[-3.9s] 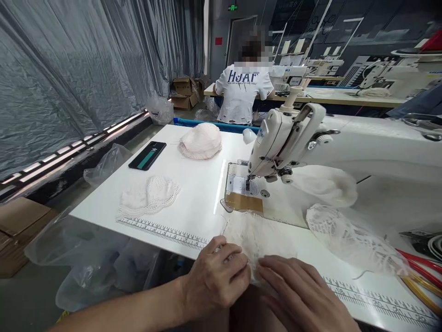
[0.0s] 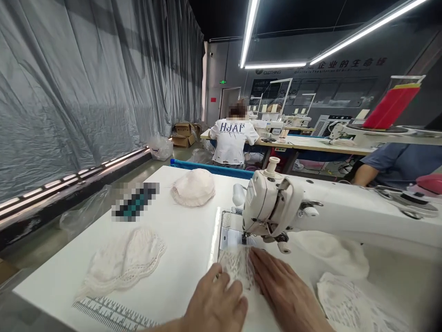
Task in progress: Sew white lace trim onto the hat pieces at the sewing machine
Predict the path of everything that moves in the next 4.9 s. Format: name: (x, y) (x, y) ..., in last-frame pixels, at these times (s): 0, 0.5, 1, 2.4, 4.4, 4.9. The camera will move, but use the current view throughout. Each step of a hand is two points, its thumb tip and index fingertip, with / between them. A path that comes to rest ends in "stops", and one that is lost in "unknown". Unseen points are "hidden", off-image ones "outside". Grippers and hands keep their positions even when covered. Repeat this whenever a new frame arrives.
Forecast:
white lace-trimmed hat piece: (239, 267) (242, 239) (241, 237) (235, 223) hidden hidden
white lace fabric piece: (356, 309) (356, 309) (356, 309) (356, 309) (356, 309) (349, 316)
left hand: (255, 319)/(237, 304) (251, 274)/(238, 251) (246, 268)/(238, 256) (224, 227)/(222, 238) unknown

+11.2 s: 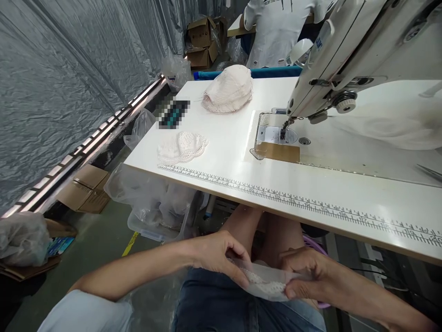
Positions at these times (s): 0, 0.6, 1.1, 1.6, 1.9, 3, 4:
white lace-trimmed hat piece: (266, 281) (261, 278) (259, 275) (260, 278) (254, 282) (324, 152) (277, 183)
left hand: (258, 294)/(253, 280) (251, 288)/(254, 272) (248, 293)/(257, 267) (248, 293)/(254, 272) (250, 297)/(254, 275) (292, 155)/(291, 160) (261, 194)/(266, 197)
right hand: (282, 293)/(292, 304) (281, 284)/(291, 293) (279, 279)/(283, 283) (278, 284)/(285, 291) (268, 287)/(272, 285) (352, 153)/(361, 170) (279, 186)/(276, 193)

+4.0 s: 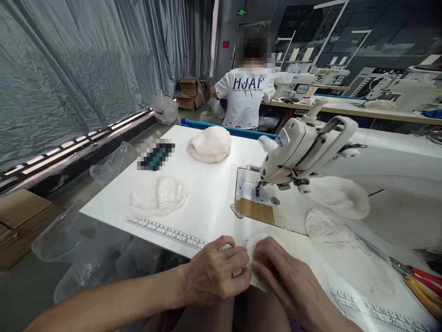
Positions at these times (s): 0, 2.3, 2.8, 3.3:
white lace-trimmed hat piece: (257, 254) (263, 253) (279, 271) (269, 257)
left hand: (243, 269)/(247, 271) (240, 265)/(247, 265) (239, 266)/(244, 270) (244, 263)/(257, 259)

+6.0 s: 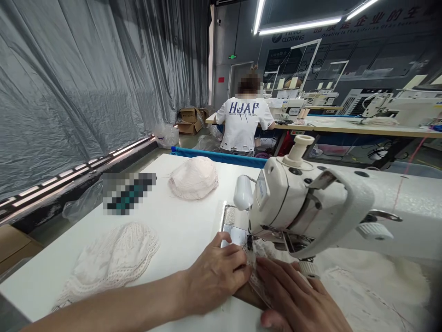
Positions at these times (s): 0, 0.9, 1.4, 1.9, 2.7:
left hand: (244, 266)/(250, 270) (244, 263)/(251, 260) (240, 262)/(245, 262) (237, 252)/(248, 246) unknown

